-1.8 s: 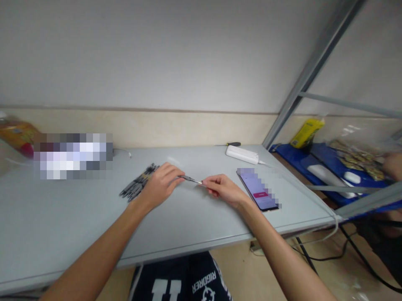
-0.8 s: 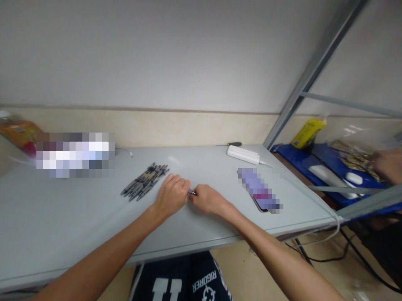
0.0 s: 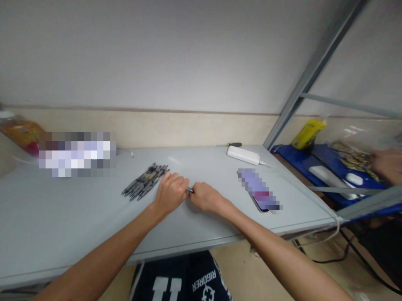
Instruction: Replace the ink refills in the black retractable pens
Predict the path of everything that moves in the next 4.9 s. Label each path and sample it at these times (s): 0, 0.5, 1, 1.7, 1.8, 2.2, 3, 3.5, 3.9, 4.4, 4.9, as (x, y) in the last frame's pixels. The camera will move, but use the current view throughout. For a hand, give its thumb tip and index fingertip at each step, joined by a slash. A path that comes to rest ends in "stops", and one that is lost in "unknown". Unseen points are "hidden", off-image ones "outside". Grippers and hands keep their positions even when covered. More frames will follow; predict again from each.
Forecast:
black retractable pen: (190, 191) (191, 191) (192, 192) (191, 180) (191, 179) (195, 178) (192, 176) (193, 172) (192, 171) stops
left hand: (182, 185)/(183, 189) (197, 193)/(191, 198) (187, 184)/(187, 191) (185, 184)/(185, 186) (188, 184)/(189, 183) (191, 180)/(190, 183) (186, 174)/(186, 174) (180, 167)/(178, 174) (177, 166)/(176, 169) stops
right hand: (191, 195)/(193, 200) (186, 211)/(201, 206) (188, 195)/(191, 199) unknown

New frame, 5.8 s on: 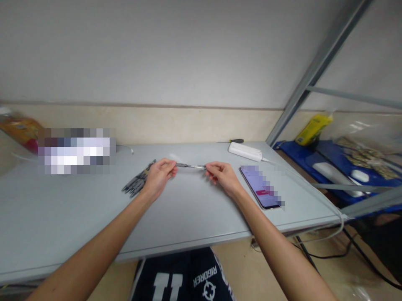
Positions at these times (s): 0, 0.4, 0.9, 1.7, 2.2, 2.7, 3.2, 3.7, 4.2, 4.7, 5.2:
right hand: (206, 166)/(205, 168) (206, 168)/(207, 165) (215, 161)/(214, 159) (215, 161)/(215, 160) (207, 167)/(206, 165) (210, 160)/(208, 178) (207, 163)/(207, 172) (205, 168)/(204, 166) (205, 167)/(205, 162) (206, 165)/(205, 169) (204, 168)/(205, 177)

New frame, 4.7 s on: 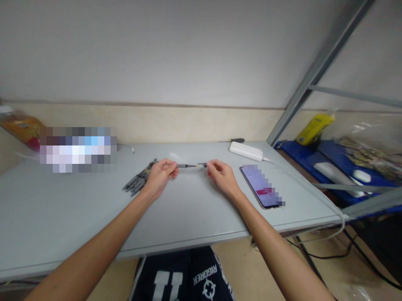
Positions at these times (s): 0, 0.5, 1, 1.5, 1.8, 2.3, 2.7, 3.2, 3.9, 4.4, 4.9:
black retractable pen: (193, 166) (192, 169) (193, 169) (193, 170) (193, 169) (195, 179) (195, 179) (196, 179) (220, 172) (218, 174) (219, 168)
left hand: (180, 164)/(175, 167) (180, 165)/(175, 169) (180, 165)/(173, 170) (181, 165)/(176, 169) (183, 166)/(179, 169) (195, 174)/(188, 179) (195, 179)/(190, 183) (195, 180)/(193, 185) (190, 173)/(189, 176) (184, 173)/(184, 176) (183, 174)/(184, 178)
right hand: (207, 164)/(206, 168) (205, 167)/(206, 176) (201, 172)/(201, 169) (204, 169)/(203, 176) (204, 169)/(201, 172) (198, 176)/(202, 179) (197, 177)/(204, 184) (198, 177)/(203, 183) (225, 150)/(223, 154) (228, 147)/(232, 160) (234, 142)/(234, 157)

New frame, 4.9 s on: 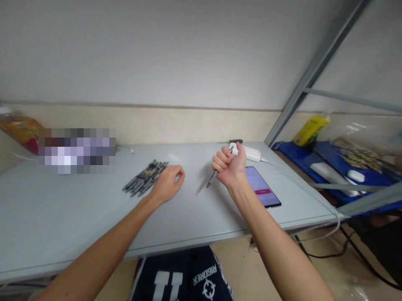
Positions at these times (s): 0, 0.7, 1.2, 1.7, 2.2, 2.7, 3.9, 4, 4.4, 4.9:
black retractable pen: (218, 169) (217, 168) (218, 170) (219, 170) (220, 167) (220, 184) hidden hidden (235, 169) (244, 181)
left hand: (183, 175)/(183, 178) (175, 173)/(178, 172) (172, 175)/(175, 173) (168, 177)/(176, 172) (170, 176)/(175, 171) (169, 176)/(176, 173) (167, 176)/(177, 172) (167, 177)/(177, 172) (167, 176)/(175, 171) (169, 175)/(179, 171)
right hand: (233, 143)/(233, 158) (232, 143)/(232, 157) (230, 144)/(232, 158) (230, 144)/(231, 159) (227, 146)/(221, 153) (210, 171)/(210, 173) (230, 168)/(234, 168) (231, 169)/(234, 168) (234, 169)/(237, 168) (228, 168)/(231, 163)

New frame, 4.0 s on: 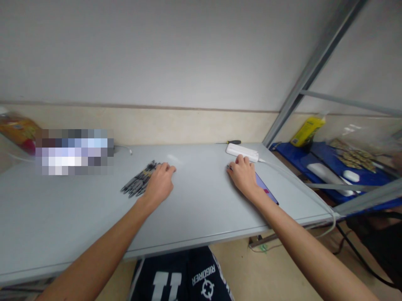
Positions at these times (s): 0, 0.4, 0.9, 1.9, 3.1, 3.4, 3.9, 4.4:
black retractable pen: hidden (233, 170) (241, 181) stops
black retractable pen: hidden hidden hidden (197, 170) (195, 178) (189, 186) (190, 174) (192, 173)
left hand: (166, 177)/(175, 172) (166, 176)/(174, 172) (168, 176)/(178, 172) (184, 174)/(183, 172) (189, 181)/(191, 178) (180, 182)/(181, 185) (186, 177)/(186, 174) (185, 173)/(186, 174)
right hand: (229, 169)/(232, 168) (232, 169)/(235, 168) (227, 169)/(229, 164) (212, 167)/(213, 169) (196, 186)/(204, 192) (191, 190)/(195, 194) (194, 176)/(197, 178) (197, 177)/(197, 175)

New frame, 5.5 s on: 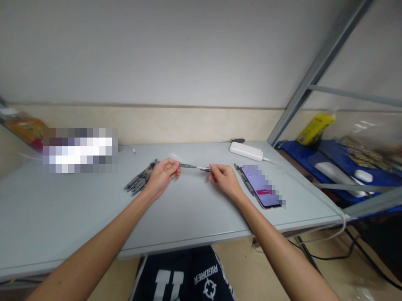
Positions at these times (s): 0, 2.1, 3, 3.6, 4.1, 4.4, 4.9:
left hand: (181, 164)/(178, 166) (170, 156)/(167, 168) (176, 159)/(173, 171) (181, 162)/(177, 173) (186, 168)/(181, 169) (183, 166)/(178, 167) (183, 166)/(178, 168)
right hand: (209, 165)/(208, 175) (218, 163)/(220, 159) (213, 165)/(214, 164) (210, 167)/(211, 166) (211, 163)/(211, 166) (209, 167)/(209, 164) (209, 166)/(207, 170)

